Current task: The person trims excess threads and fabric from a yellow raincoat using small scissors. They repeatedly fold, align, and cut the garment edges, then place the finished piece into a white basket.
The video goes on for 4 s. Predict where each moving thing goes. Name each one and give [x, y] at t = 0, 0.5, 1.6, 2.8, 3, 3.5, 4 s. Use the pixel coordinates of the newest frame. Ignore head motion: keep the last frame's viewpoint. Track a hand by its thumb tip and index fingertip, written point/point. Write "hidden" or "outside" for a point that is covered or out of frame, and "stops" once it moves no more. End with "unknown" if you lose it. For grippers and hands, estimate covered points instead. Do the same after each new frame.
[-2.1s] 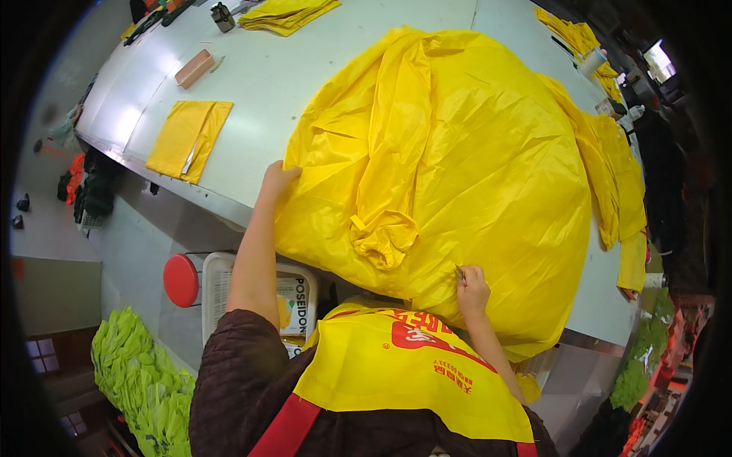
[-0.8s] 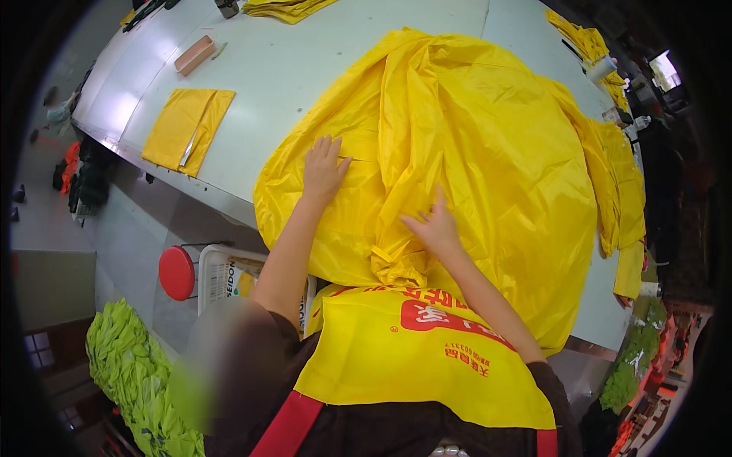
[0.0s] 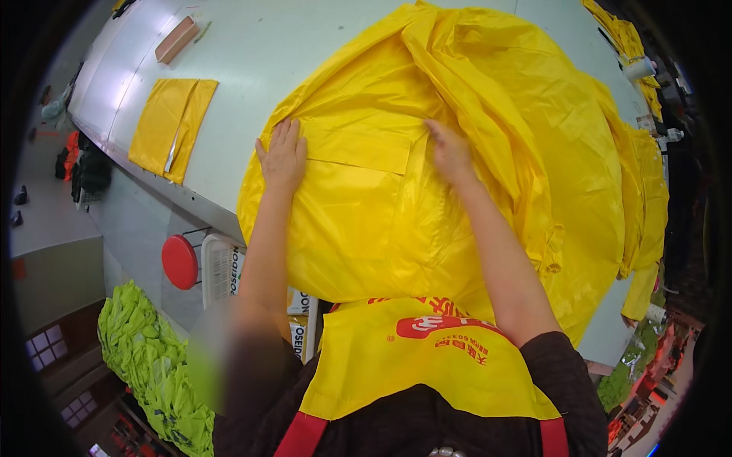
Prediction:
yellow raincoat: [446, 166] [437, 162] [437, 166] [522, 248] [513, 264] [500, 262] [501, 262]
small thread scissors: [420, 205] [413, 184] [423, 118] [551, 294] [532, 311] [516, 291] [520, 294]
left hand: [304, 140]/[298, 122] [293, 139]/[295, 127] [300, 133]/[297, 134] [519, 278]/[517, 258] [506, 271]/[499, 272] [457, 271]/[458, 280] [455, 309]/[465, 300]
right hand: [433, 142]/[420, 125] [422, 175]/[416, 161] [415, 124]/[418, 134] [528, 293]/[538, 276] [500, 320]/[508, 297] [485, 297]/[483, 288] [493, 304]/[483, 299]

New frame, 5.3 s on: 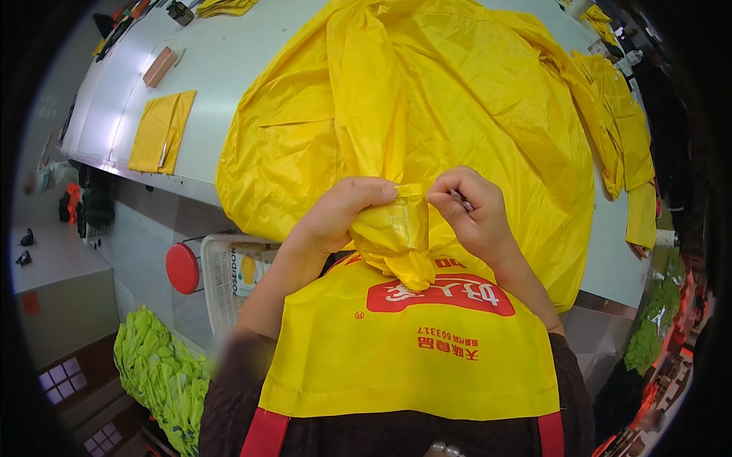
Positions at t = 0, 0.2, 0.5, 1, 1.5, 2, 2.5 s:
small thread scissors: [460, 200] [464, 191] [445, 193] [440, 198] [429, 198] [432, 197] [453, 177]
left hand: [387, 189]/[403, 198] [389, 188]/[401, 198] [386, 184]/[402, 196] [392, 182]/[404, 196] [395, 182]/[407, 195] stops
right hand: [432, 201]/[437, 196] [448, 200]/[449, 191] [449, 204]/[452, 185] [448, 210]/[455, 192] [436, 209]/[447, 193] [437, 209]/[449, 192] [429, 194]/[429, 172]

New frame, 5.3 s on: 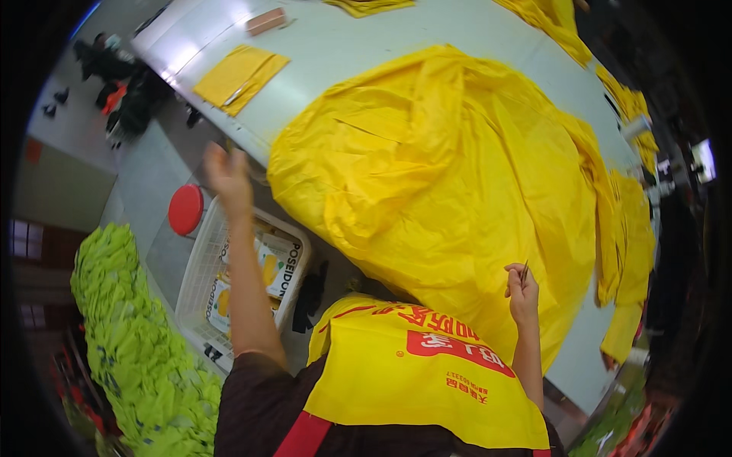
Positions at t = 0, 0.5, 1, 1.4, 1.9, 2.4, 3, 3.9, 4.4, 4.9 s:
yellow raincoat: [452, 189] [443, 174] [493, 193] [493, 212] [507, 223] [480, 212] [518, 220] [509, 222] stops
small thread scissors: [524, 275] [360, 213] [530, 184] hidden hidden hidden hidden [549, 259] [533, 282] [532, 287]
left hand: [245, 149]/[214, 141] [320, 199]/[318, 192] [335, 272]/[349, 284] [355, 265]/[358, 250] [399, 311]/[402, 280] [302, 246]/[297, 235] [521, 228]/[530, 228] [501, 260]/[499, 254] [510, 252]/[506, 271] [504, 254]/[504, 270]
right hand: [512, 270]/[507, 269] [348, 213]/[327, 185] [510, 183]/[512, 184] [538, 244]/[539, 230] [612, 317]/[620, 314] [617, 286]/[620, 281] [540, 314]/[552, 300] [532, 263]/[523, 264] [519, 277]/[518, 276] [512, 284]/[514, 279]

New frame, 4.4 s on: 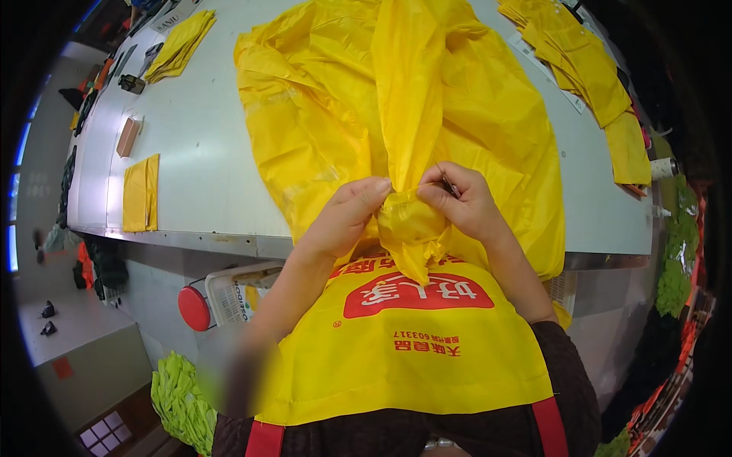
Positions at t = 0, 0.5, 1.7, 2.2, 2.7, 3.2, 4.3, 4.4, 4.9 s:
yellow raincoat: [406, 131] [405, 133] [408, 134] [408, 139] [412, 139] [410, 136] [444, 120] [424, 122] [418, 126]
small thread scissors: [447, 186] [445, 195] [460, 216] [506, 222] [451, 208] [480, 188] hidden hidden hidden
left hand: [381, 181]/[397, 199] [378, 186]/[396, 198] [404, 207]/[414, 205] [402, 206]/[414, 206] [402, 205]/[417, 207] [395, 201]/[411, 201] [268, 148]/[270, 150] [187, 153]/[192, 152] [400, 126]/[402, 131]
right hand: [422, 193]/[425, 191] [414, 209]/[418, 198] [439, 213]/[434, 200] [498, 252]/[483, 223] [447, 223]/[452, 199] [458, 214]/[458, 173] [413, 216]/[415, 207] [448, 205]/[452, 194] [505, 247]/[511, 237]

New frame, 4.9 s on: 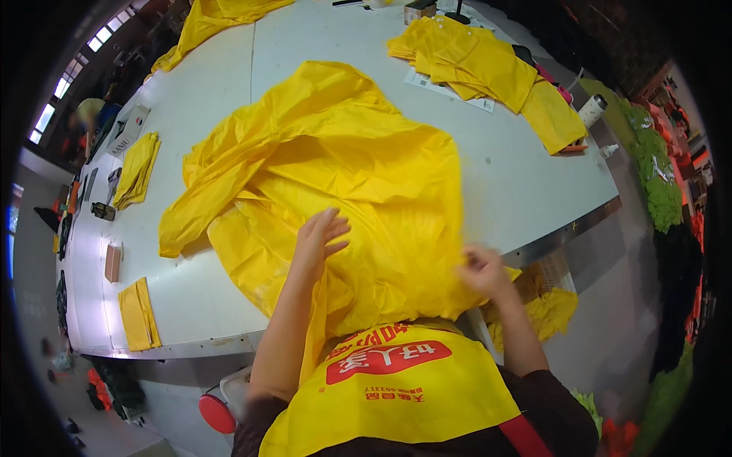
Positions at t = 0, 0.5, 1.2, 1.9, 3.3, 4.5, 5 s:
yellow raincoat: [343, 200] [305, 224] [312, 229] [318, 216] [315, 208] [318, 223] [315, 225]
small thread scissors: hidden hidden [473, 240] [387, 160] [444, 210] [430, 226] [386, 224]
left hand: [325, 208]/[332, 209] [287, 244]/[287, 237] [294, 286]/[293, 271] [323, 213]/[311, 197] [317, 249]/[317, 239] [353, 250]/[354, 243] [373, 245]/[354, 217]
right hand: [457, 272]/[460, 261] [364, 328]/[365, 324] [462, 241]/[451, 239] [397, 162]/[405, 163] [444, 218]/[445, 212] [409, 233]/[408, 221] [385, 224]/[385, 220]

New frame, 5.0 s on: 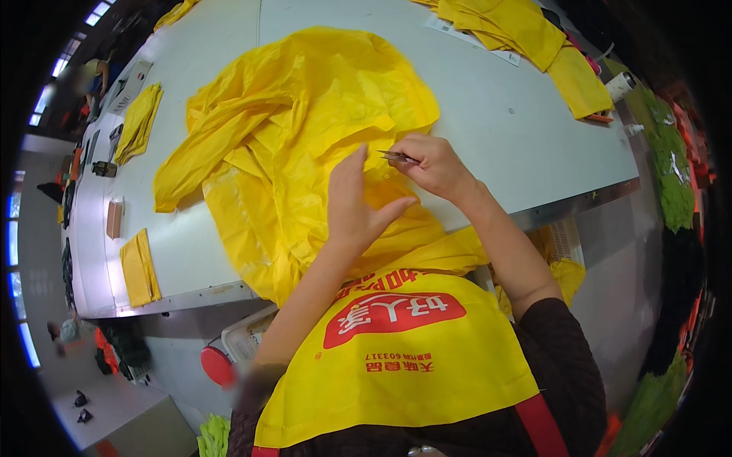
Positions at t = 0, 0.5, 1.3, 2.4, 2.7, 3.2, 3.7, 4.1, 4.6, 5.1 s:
yellow raincoat: [320, 160] [313, 156] [319, 157] [304, 159] [305, 158] [306, 162] [301, 153] [283, 190] [293, 245] [300, 380]
small thread scissors: [400, 158] [412, 133] [397, 161] [369, 204] [369, 206] [445, 128] [533, 132] stops
left hand: [384, 184]/[364, 152] [374, 166]/[363, 145] [362, 175]/[356, 168] [338, 195]/[337, 194] [341, 198]/[340, 197] [320, 192]/[321, 193] [358, 240]/[359, 244] [343, 347]/[334, 349] [311, 307]/[310, 284] [224, 449]/[203, 452]
right hand: [398, 161]/[398, 157] [395, 144]/[398, 146] [401, 169]/[397, 168] [368, 193]/[358, 219] [367, 194]/[358, 220] [453, 128]/[446, 133] [471, 124]/[479, 113] [334, 131]/[345, 100] [354, 343]/[357, 327] [317, 332]/[326, 307]

